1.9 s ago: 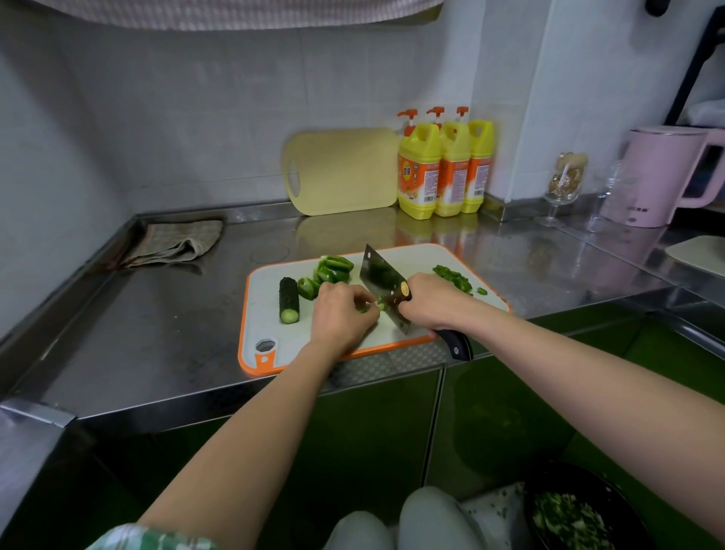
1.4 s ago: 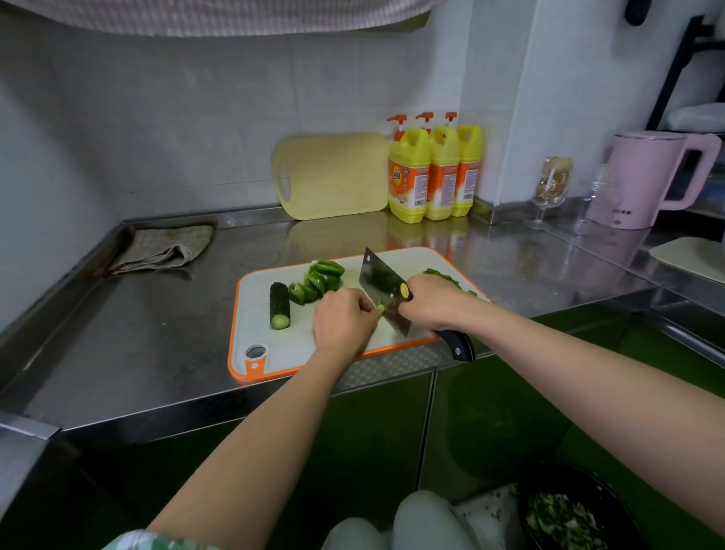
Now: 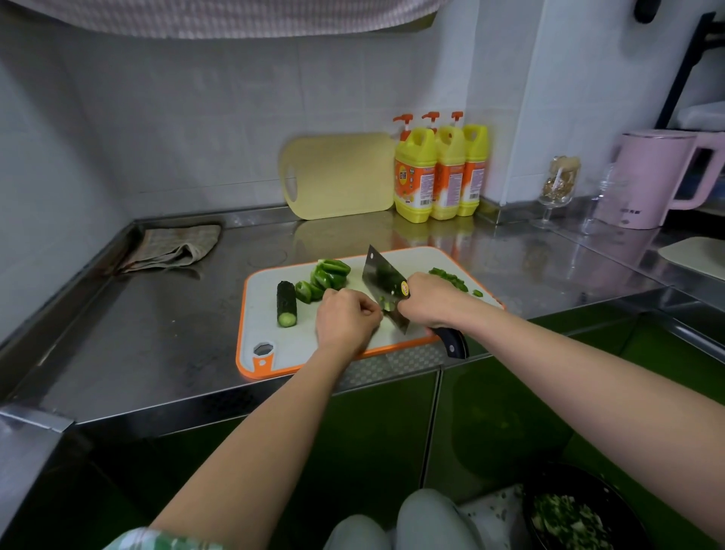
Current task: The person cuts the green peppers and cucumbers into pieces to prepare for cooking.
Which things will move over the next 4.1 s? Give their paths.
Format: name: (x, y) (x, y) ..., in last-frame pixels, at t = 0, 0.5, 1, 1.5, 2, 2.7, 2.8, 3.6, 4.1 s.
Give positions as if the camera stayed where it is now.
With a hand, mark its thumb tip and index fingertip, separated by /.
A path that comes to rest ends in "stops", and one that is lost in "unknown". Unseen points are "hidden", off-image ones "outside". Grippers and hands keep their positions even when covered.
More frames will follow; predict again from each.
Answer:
cleaver with black handle: (393, 287) (396, 289) (399, 278) (392, 286) (393, 289) (390, 284) (392, 286) (401, 274) (413, 279)
right hand: (408, 304)/(412, 312) (410, 308)/(413, 314) (414, 293)/(414, 299) (408, 304)/(409, 309) (407, 304)/(414, 313) (409, 305)/(410, 308) (408, 301)/(412, 302) (415, 294)/(415, 300) (431, 297)/(430, 301)

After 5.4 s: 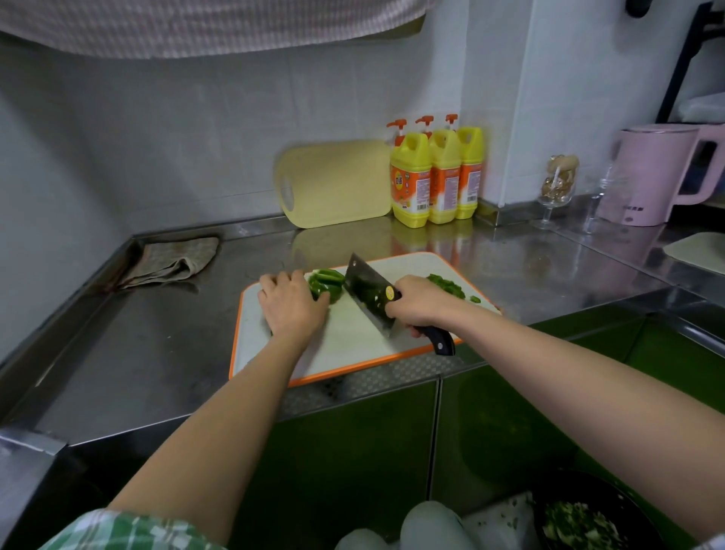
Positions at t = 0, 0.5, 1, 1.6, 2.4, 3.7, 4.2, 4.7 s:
cleaver with black handle: (377, 295) (399, 283) (407, 277) (409, 283) (414, 291) (391, 293) (395, 282) (392, 299)
large green pepper piece: (330, 277) (330, 277) (330, 277) (376, 279) (378, 308) (356, 301) (362, 305) (360, 296)
left hand: (327, 287)/(300, 277) (337, 294)/(317, 281) (349, 282)/(352, 260) (366, 277)/(367, 271) (370, 303)/(365, 289) (369, 308)/(350, 291) (355, 307)/(346, 296) (364, 291)/(353, 286)
right hand: (398, 306)/(399, 312) (414, 297)/(415, 305) (419, 292)/(421, 299) (426, 298)/(425, 306) (436, 297)/(436, 301) (411, 310)/(416, 317) (413, 298)/(418, 301) (409, 310)/(418, 318)

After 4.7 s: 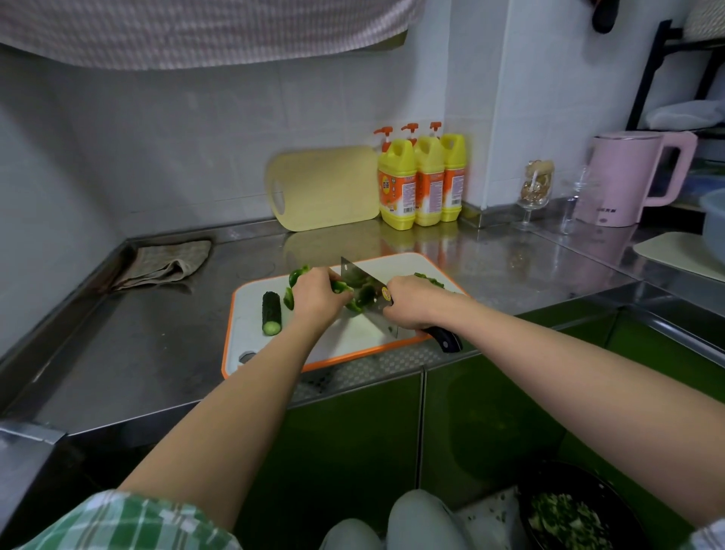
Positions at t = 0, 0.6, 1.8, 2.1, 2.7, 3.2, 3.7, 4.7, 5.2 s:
cleaver with black handle: (376, 294) (373, 264) (388, 281) (372, 286) (373, 285) (395, 283) (392, 280) (382, 293) (377, 295)
large green pepper piece: (346, 291) (327, 307) (343, 302) (330, 311) (325, 315) (375, 299) (369, 308) stops
left hand: (350, 288)/(340, 284) (317, 303)/(311, 288) (342, 300)/(338, 296) (316, 322)/(315, 316) (309, 302)/(308, 292) (373, 292)/(368, 295) (374, 313)/(363, 298) (374, 312)/(360, 306) (373, 314)/(361, 309)
right hand: (392, 304)/(400, 311) (387, 279)/(387, 286) (404, 297)/(405, 301) (387, 301)/(386, 306) (392, 301)/(393, 306) (410, 299)/(410, 306) (406, 295)/(406, 301) (404, 311)/(406, 319) (396, 316)/(398, 322)

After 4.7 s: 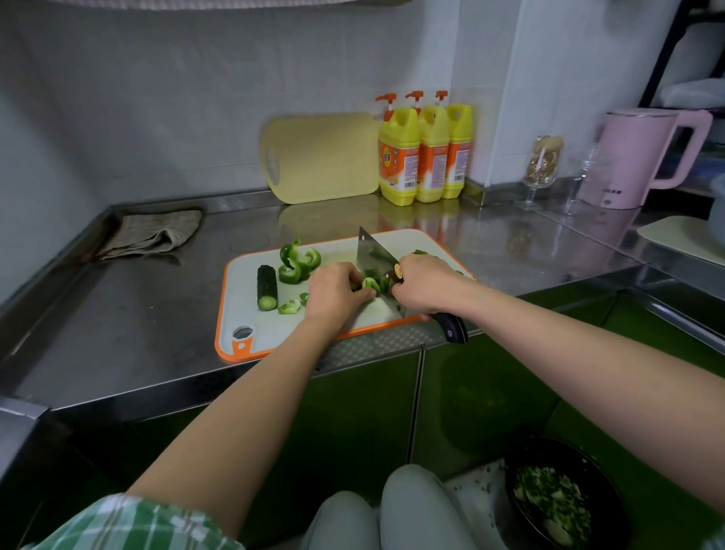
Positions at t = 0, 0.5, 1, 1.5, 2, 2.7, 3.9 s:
cleaver with black handle: (385, 269) (379, 271) (386, 262) (386, 266) (375, 269) (376, 250) (365, 262)
right hand: (408, 289)/(410, 296) (399, 294)/(400, 299) (405, 278)/(404, 283) (408, 277)/(410, 283) (395, 294)/(396, 297) (396, 269)/(395, 278) (384, 285)/(385, 286)

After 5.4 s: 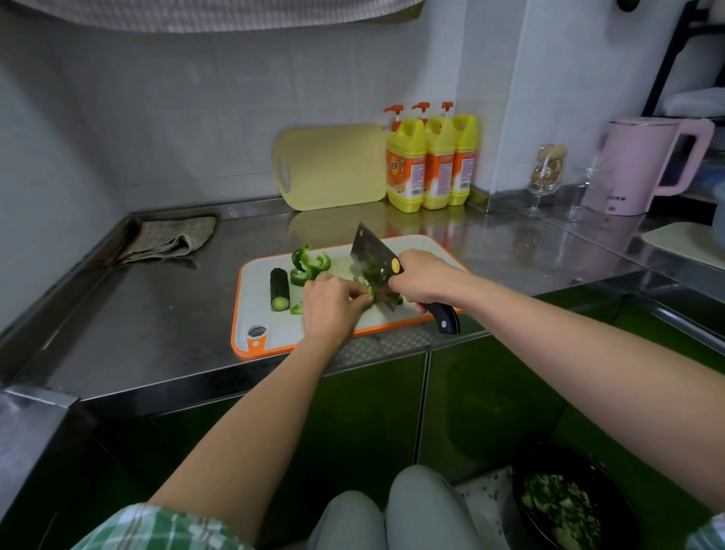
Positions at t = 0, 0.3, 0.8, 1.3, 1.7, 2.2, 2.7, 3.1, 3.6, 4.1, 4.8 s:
cleaver with black handle: (383, 266) (381, 269) (372, 270) (364, 268) (376, 248) (425, 241) (425, 249) (420, 256) (408, 255) (395, 264) (391, 256)
large green pepper piece: (365, 288) (368, 289) (370, 293) (365, 295) (365, 291) (381, 287) (394, 282) (387, 282) (377, 282) (374, 287) (375, 288)
left hand: (371, 293)/(366, 291) (372, 294)/(365, 289) (373, 296)/(364, 290) (372, 298)/(364, 297) (365, 297)/(360, 292) (400, 284)/(363, 275) (378, 292)/(390, 284) (385, 285)/(373, 274) (373, 283)/(363, 275) (379, 288)/(370, 280) (366, 282)/(362, 288)
right hand: (404, 280)/(403, 287) (399, 285)/(401, 293) (387, 290)/(391, 293) (381, 287)/(383, 291) (389, 266)/(389, 272) (427, 258)/(431, 257) (431, 269)/(435, 270) (434, 272)/(434, 275) (422, 272)/(424, 276) (417, 275)/(416, 283) (413, 267)/(413, 273)

